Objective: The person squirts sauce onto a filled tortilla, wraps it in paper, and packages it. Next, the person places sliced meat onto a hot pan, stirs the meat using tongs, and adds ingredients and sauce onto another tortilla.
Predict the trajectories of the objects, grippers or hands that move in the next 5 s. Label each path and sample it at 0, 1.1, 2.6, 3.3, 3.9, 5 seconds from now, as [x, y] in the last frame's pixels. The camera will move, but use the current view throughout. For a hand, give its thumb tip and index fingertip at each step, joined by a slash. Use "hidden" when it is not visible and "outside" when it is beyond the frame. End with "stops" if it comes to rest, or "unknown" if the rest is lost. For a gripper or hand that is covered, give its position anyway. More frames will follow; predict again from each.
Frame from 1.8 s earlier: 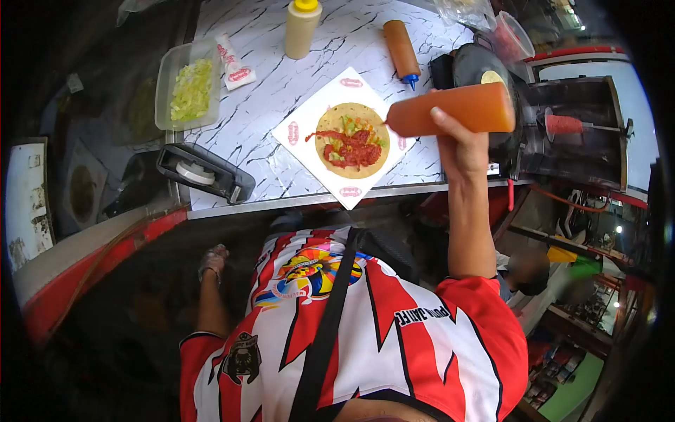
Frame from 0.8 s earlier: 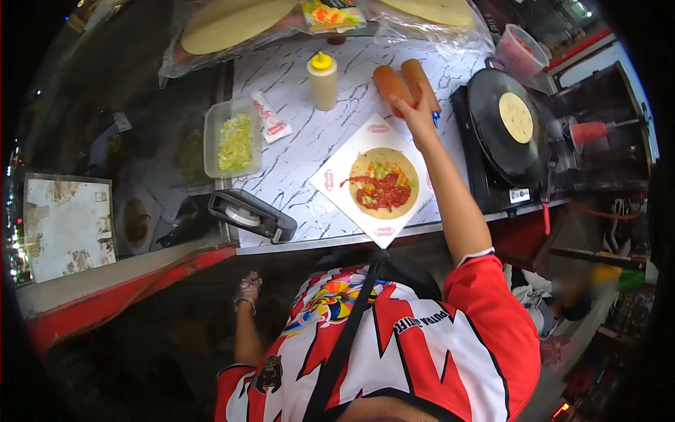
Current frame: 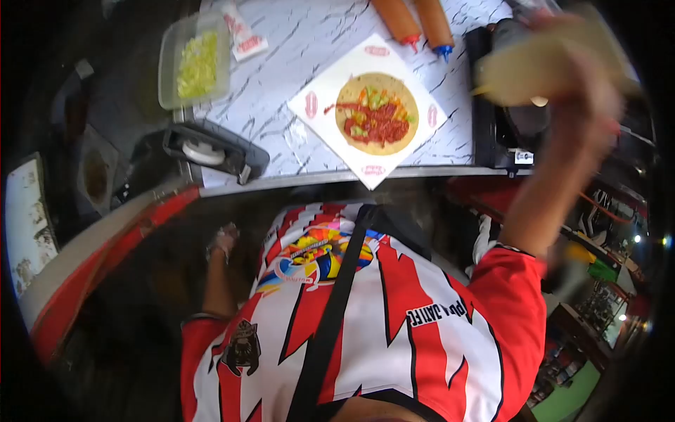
mayonnaise bottle with yellow cap: [548, 65] [484, 128] [435, 104] [361, 18] outside outside
metal tongs: hidden hidden hidden hidden [563, 160] [583, 166]
left hand: [234, 229]/[232, 230] [235, 215]/[232, 213] [240, 226]/[238, 223] [238, 218]/[236, 220] [254, 220]/[251, 217] [311, 126]/[325, 129]
right hand: [541, 54]/[536, 32] [490, 131]/[506, 111] [439, 105]/[450, 81] outside outside [570, 182]/[573, 184]

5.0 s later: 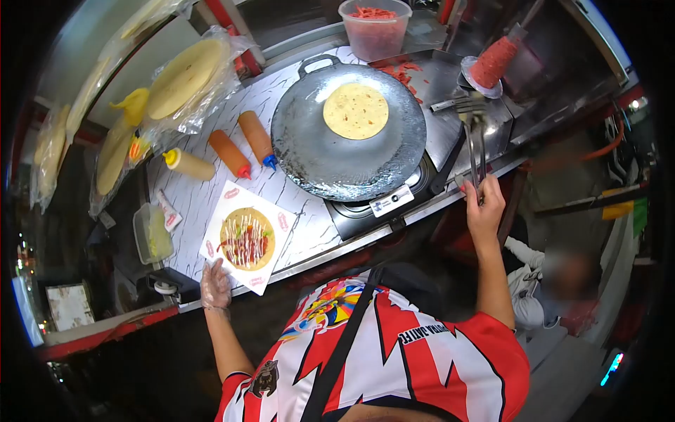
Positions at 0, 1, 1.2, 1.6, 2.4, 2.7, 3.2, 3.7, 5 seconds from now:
tortilla filled with meat and lettuce: [247, 238] [247, 238] [247, 238] [247, 238] [245, 238] [244, 238] [246, 234] [247, 236] [244, 263]
metal tongs: [475, 146] [225, 50] [330, 51] [459, 167] [435, 165] stops
left hand: [205, 263]/[221, 261] [218, 259]/[225, 259] [221, 257]/[226, 260] [224, 253]/[226, 255] [220, 251]/[220, 248] [222, 254]/[222, 246] [224, 246]/[224, 246] [235, 254]/[239, 245] [232, 284]/[235, 272]
right hand: [468, 182]/[475, 180] [226, 71]/[237, 55] [337, 77]/[346, 58] [462, 181]/[468, 172] [235, 181]/[225, 165] [268, 212]/[269, 194] [244, 200]/[252, 186] [229, 212]/[237, 207] [245, 287]/[248, 283]

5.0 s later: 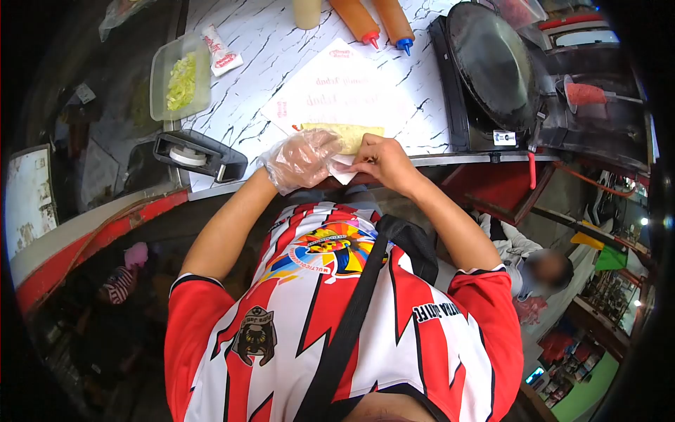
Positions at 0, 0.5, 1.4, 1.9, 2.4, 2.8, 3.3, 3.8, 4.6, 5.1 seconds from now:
printed white wrapping paper: [340, 114] [342, 112] [342, 103] [339, 104] [341, 106] [339, 108] [337, 107] [334, 83] [355, 73] [226, 160]
left hand: [323, 161]/[337, 146] [331, 120]/[334, 113] [328, 101]/[322, 92] [313, 80]/[320, 67] [324, 68]/[324, 60] [275, 108]/[296, 123] [315, 116]/[321, 101] [311, 92]/[309, 84] [343, 93]/[336, 81] [264, 196]/[252, 191]
right hand: [353, 169]/[358, 164] [357, 121]/[361, 118] [351, 106]/[348, 96] [341, 104]/[338, 97] [347, 107]/[344, 100] [335, 118]/[309, 105] [350, 114]/[343, 104] [345, 83]/[342, 75] [375, 126]/[378, 116] [250, 139]/[249, 143]

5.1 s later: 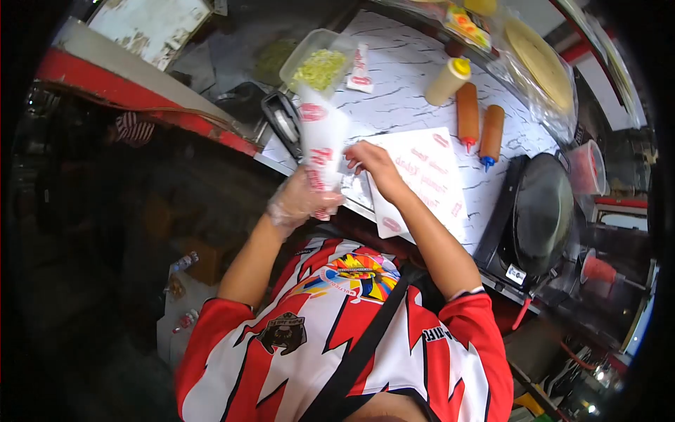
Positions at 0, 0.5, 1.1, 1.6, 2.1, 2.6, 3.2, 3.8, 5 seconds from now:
printed white wrapping paper: [321, 153] [266, 125] [383, 144] [455, 165] [429, 200] [416, 174] [415, 158] [414, 158] [403, 80]
left hand: [342, 200]/[332, 190] [294, 173]/[288, 161] [363, 139]/[369, 178] [437, 177]/[445, 152] [407, 203]/[405, 204] [391, 183]/[380, 188] [396, 213]/[405, 186] [391, 213]/[402, 185] [406, 102]/[404, 91]
right hand: [351, 153]/[345, 155] [314, 170]/[320, 171] [381, 160]/[400, 158] [439, 170]/[453, 155] [435, 214]/[437, 215] [411, 185]/[420, 167] [322, 161]/[325, 146] [370, 171]/[373, 168] [447, 227]/[453, 218]

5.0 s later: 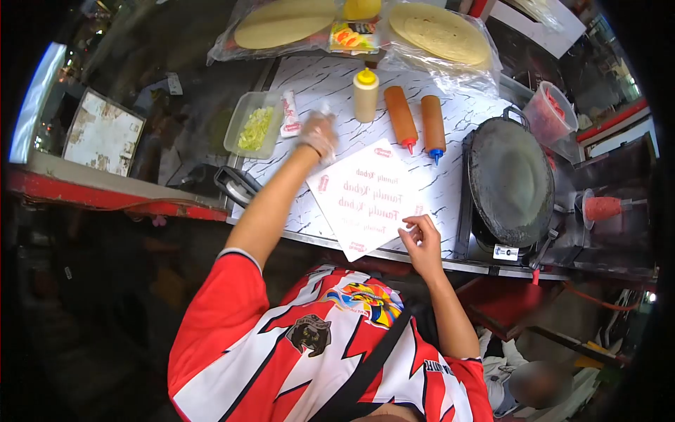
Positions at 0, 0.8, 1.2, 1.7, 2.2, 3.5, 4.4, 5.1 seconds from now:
printed white wrapping paper: [323, 114] [310, 119] [304, 121] stops
small plain tortilla: [451, 35] [455, 39] [444, 35] [453, 40] [457, 41] [367, 205] hidden [378, 212]
metal tongs: [546, 246] [546, 246] [546, 246] [547, 249] [557, 283] [515, 248] [547, 296] [606, 217]
clear plastic tub of sliced meat: [550, 112] [550, 112] [550, 112] [550, 112] [550, 112] [550, 112] [551, 115] [571, 103]
left hand: [334, 132]/[331, 122] [465, 46]/[450, 36] [457, 58]/[451, 45] [454, 59]/[450, 51] [465, 54]/[457, 40] [361, 182]/[365, 170] [561, 104]/[545, 104] [590, 73]/[579, 63]
right hand: [401, 233]/[405, 223] [557, 275]/[562, 269] [548, 271]/[555, 270] [533, 266]/[536, 269] [543, 299]/[539, 298] [500, 298]/[515, 273] [536, 319]/[539, 306] [607, 259]/[615, 254]

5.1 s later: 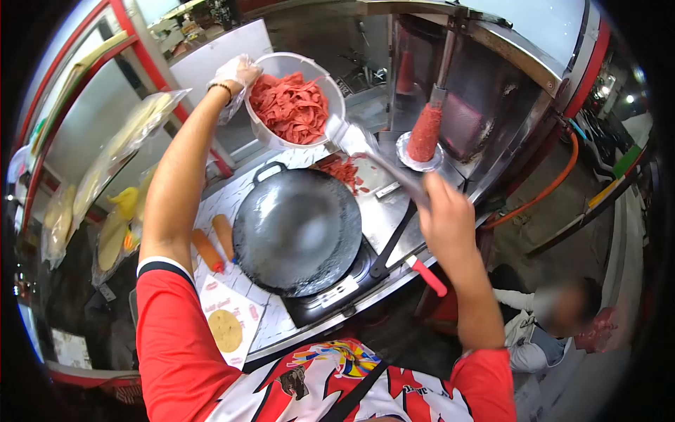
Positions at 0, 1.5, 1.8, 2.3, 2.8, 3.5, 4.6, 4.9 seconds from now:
metal tongs: [380, 161] [301, 201] [307, 207] [328, 247] [295, 172] [330, 249] [322, 237] [318, 237]
clear plastic tub of sliced meat: [293, 103] [256, 136] [259, 139] [255, 132] [256, 142] [245, 126] [309, 126] [309, 126]
portion of red meat slices: hidden [281, 255] [280, 252] [292, 248] [292, 250] [304, 241] [296, 226] [279, 238]
left hand: [257, 68]/[251, 71] [226, 95]/[216, 94] [221, 94]/[213, 94] [216, 94]/[206, 100] [223, 96]/[215, 96] [213, 86]/[202, 87] [281, 115]/[273, 116] [177, 261]/[186, 250]
right hand: [422, 199]/[425, 180] [315, 219]/[329, 209] [321, 222]/[326, 210] [344, 262]/[348, 244] [307, 188]/[317, 184] [348, 273]/[354, 259] [345, 249]/[345, 237] [337, 256]/[342, 238]

